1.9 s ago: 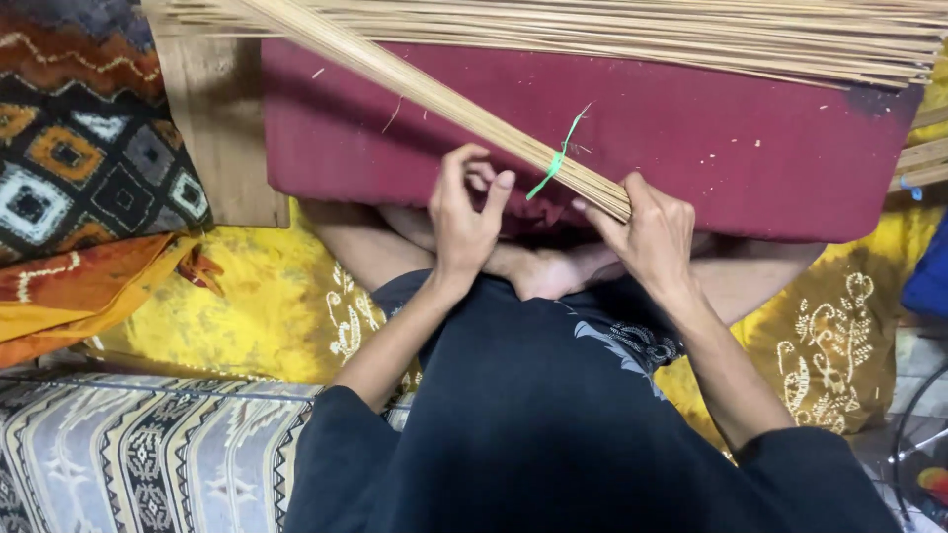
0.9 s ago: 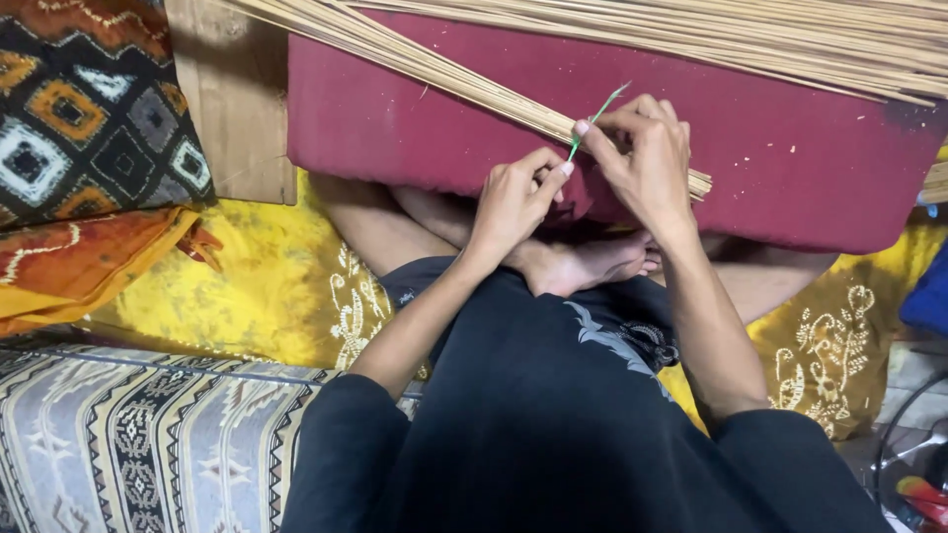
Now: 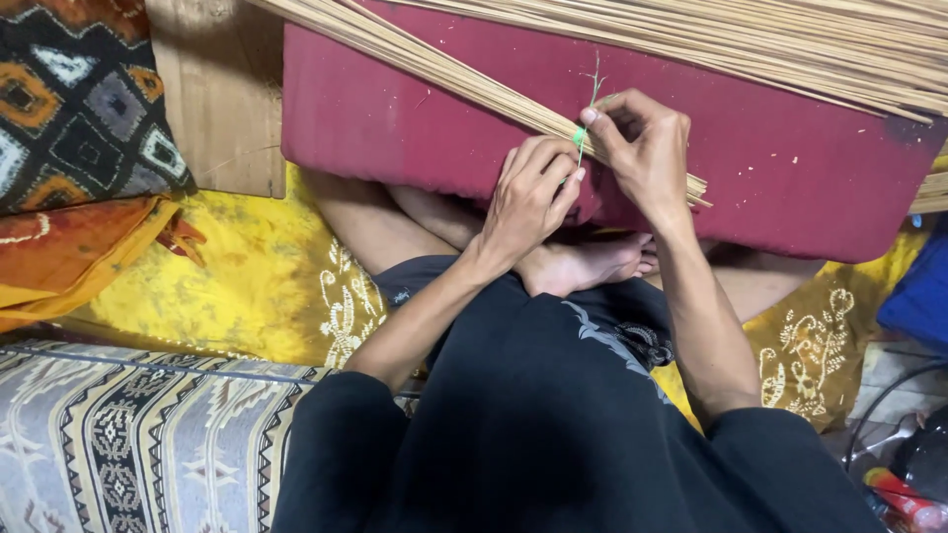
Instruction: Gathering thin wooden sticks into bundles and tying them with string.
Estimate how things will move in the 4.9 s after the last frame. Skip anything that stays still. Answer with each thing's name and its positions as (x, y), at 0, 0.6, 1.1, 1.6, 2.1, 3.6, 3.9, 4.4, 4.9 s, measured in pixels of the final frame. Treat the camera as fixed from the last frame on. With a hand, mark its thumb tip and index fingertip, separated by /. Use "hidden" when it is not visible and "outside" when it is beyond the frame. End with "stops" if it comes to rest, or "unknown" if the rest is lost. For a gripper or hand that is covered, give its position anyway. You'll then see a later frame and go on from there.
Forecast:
bundle of thin wooden sticks: (441, 70) (433, 78) (433, 80) (423, 72) (390, 61) (389, 72) (394, 73) (399, 70) (398, 81)
green string: (579, 138) (574, 145) (576, 146) (577, 138) (570, 145) (570, 151) (571, 149) (567, 147) (562, 149)
left hand: (578, 169)/(573, 175) (553, 174)/(551, 182) (579, 168)/(545, 154) (579, 161)/(569, 171) (574, 174)/(562, 177) (554, 186)/(558, 178) (558, 178)/(544, 177) (560, 134)/(563, 146) (543, 112)/(550, 129)
right hand: (584, 109)/(587, 117) (594, 103)/(603, 122) (587, 127)/(578, 111) (584, 129)/(582, 129) (580, 130)/(583, 129) (580, 134)/(590, 132) (587, 131)/(593, 129) (588, 130)/(586, 122) (575, 147)/(581, 149)

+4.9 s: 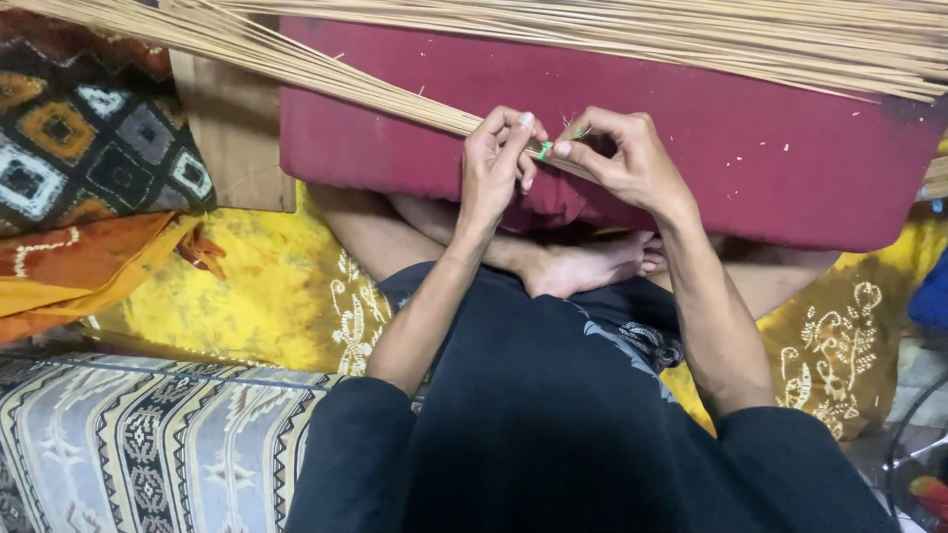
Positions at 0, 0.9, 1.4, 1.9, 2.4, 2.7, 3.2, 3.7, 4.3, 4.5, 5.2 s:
bundle of thin wooden sticks: (382, 96) (382, 99) (384, 102) (391, 104) (407, 107) (410, 110) (404, 135) (405, 136) (395, 136) (387, 133) (402, 157)
left hand: (524, 117)/(533, 133) (519, 190)/(510, 199) (540, 172)/(527, 140) (561, 179)/(565, 154) (555, 160)/(549, 144) (554, 165)/(548, 152) (555, 174)/(553, 166) (563, 180)/(561, 172) (564, 183)/(560, 182) (562, 183)/(562, 183) (571, 197)/(571, 192)
right hand: (556, 148)/(562, 150) (558, 121)/(572, 140) (587, 162)/(594, 133) (608, 196)/(624, 165) (621, 202)/(637, 165) (694, 204)/(695, 130) (736, 209)/(766, 105) (757, 193)/(727, 115) (677, 216)/(683, 141) (671, 217)/(676, 147) (735, 230)/(712, 151)

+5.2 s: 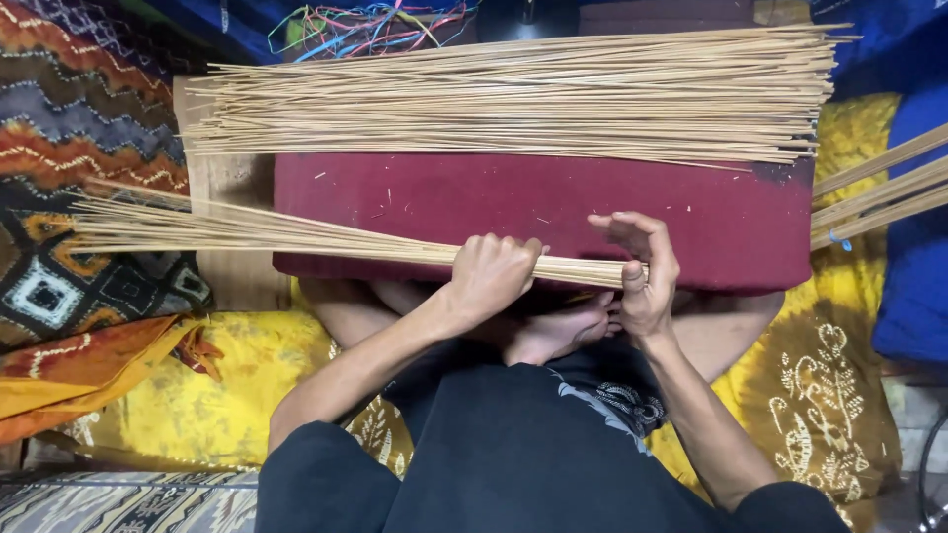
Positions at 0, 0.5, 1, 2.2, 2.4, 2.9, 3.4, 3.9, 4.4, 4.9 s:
bundle of thin wooden sticks: (370, 244) (416, 237) (421, 241) (417, 239) (418, 238) (418, 237) (412, 237) (409, 239) (388, 238) (393, 245)
left hand: (522, 267)/(521, 262) (526, 248)/(514, 245) (554, 272)/(527, 243) (559, 247)/(525, 247) (556, 241)/(523, 246) (557, 239)/(521, 246) (564, 244)/(526, 241) (565, 239)/(522, 244) (565, 249)/(523, 255) (566, 254)/(523, 260)
right hand: (632, 270)/(614, 215) (694, 241)/(650, 227) (652, 264)/(643, 260) (631, 252)/(654, 227) (636, 248)/(651, 242) (634, 247)/(642, 252) (633, 246)/(651, 240) (629, 239)/(628, 235) (622, 253)/(627, 253) (648, 261)/(651, 255)

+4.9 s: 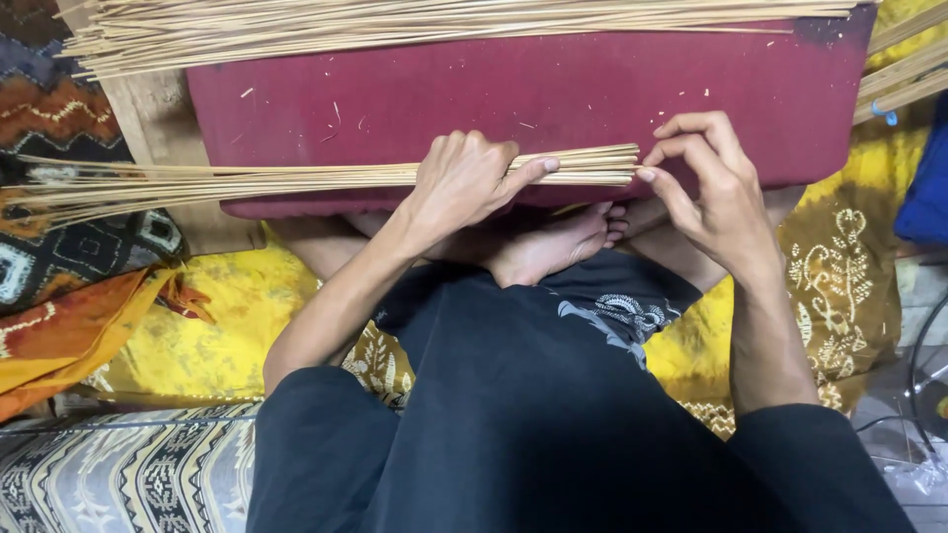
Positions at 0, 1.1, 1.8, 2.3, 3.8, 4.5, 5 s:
left hand: (549, 168)/(500, 176) (529, 165)/(495, 175) (532, 166)/(492, 173) (530, 176)/(490, 176) (540, 159)/(492, 172) (530, 155)/(480, 170) (524, 154)/(499, 174)
right hand: (647, 168)/(652, 160) (626, 166)/(635, 164) (622, 156)/(621, 154) (629, 158)/(632, 165) (590, 163)/(641, 123) (616, 149)/(611, 129) (705, 152)/(661, 44)

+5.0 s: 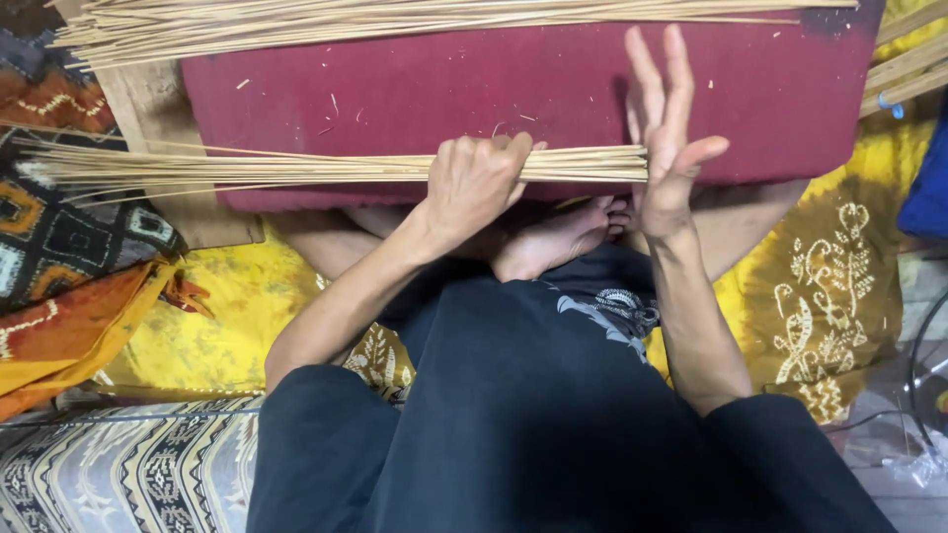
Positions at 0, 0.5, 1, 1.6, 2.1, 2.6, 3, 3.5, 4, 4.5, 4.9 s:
bundle of thin wooden sticks: (344, 169) (343, 170) (342, 164) (340, 166) (340, 165) (333, 168) (322, 172) (314, 172) (319, 170) (319, 172) (308, 167)
left hand: (529, 146)/(504, 166) (523, 149)/(505, 174) (553, 159)/(515, 161) (548, 156)/(510, 163) (550, 159)/(512, 165) (551, 158)/(512, 167) (554, 153)/(515, 162) (553, 153)/(512, 163) (555, 153)/(514, 163) (553, 158)/(513, 167) (548, 163)/(508, 168)
right hand: (718, 142)/(672, 30) (767, 147)/(705, 38) (640, 165)/(644, 130) (629, 168)/(638, 149) (634, 149)/(642, 155) (632, 158)/(637, 153) (632, 156)/(634, 146) (617, 153)/(624, 154) (619, 155)/(628, 160) (614, 161)/(614, 158) (608, 171)/(620, 168)

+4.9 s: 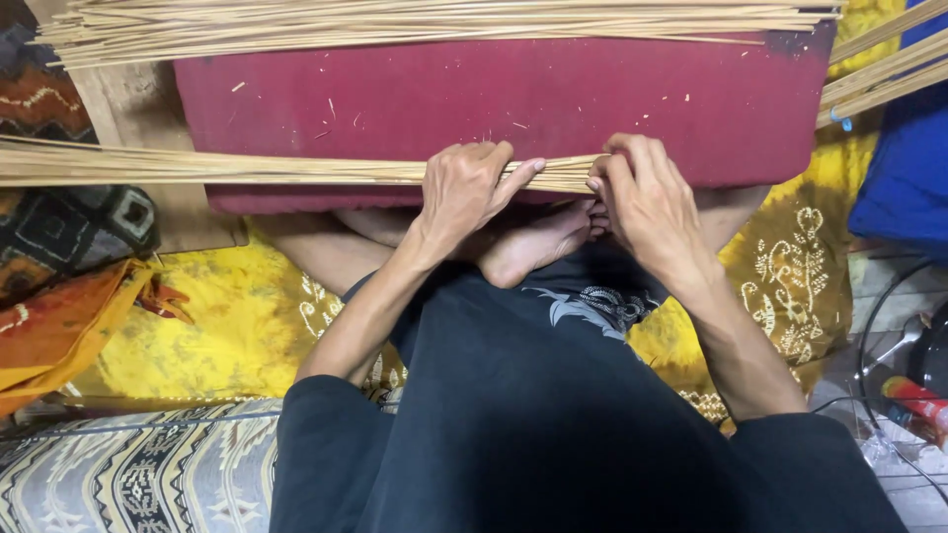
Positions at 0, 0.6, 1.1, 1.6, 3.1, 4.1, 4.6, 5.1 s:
bundle of thin wooden sticks: (304, 170) (297, 176) (306, 179) (318, 183) (316, 157) (307, 153) stops
left hand: (537, 171)/(498, 175) (538, 194)/(499, 176) (558, 187)/(509, 180) (568, 187)/(514, 181) (495, 176)/(480, 142) (497, 159)/(490, 137) (510, 167)/(497, 131) (508, 119)/(502, 131)
right hand: (593, 179)/(604, 176) (620, 170)/(620, 167) (611, 174)/(600, 111) (638, 190)/(618, 103) (596, 154)/(619, 157) (510, 149)/(512, 141) (502, 143)/(513, 141) (503, 133)/(535, 143)

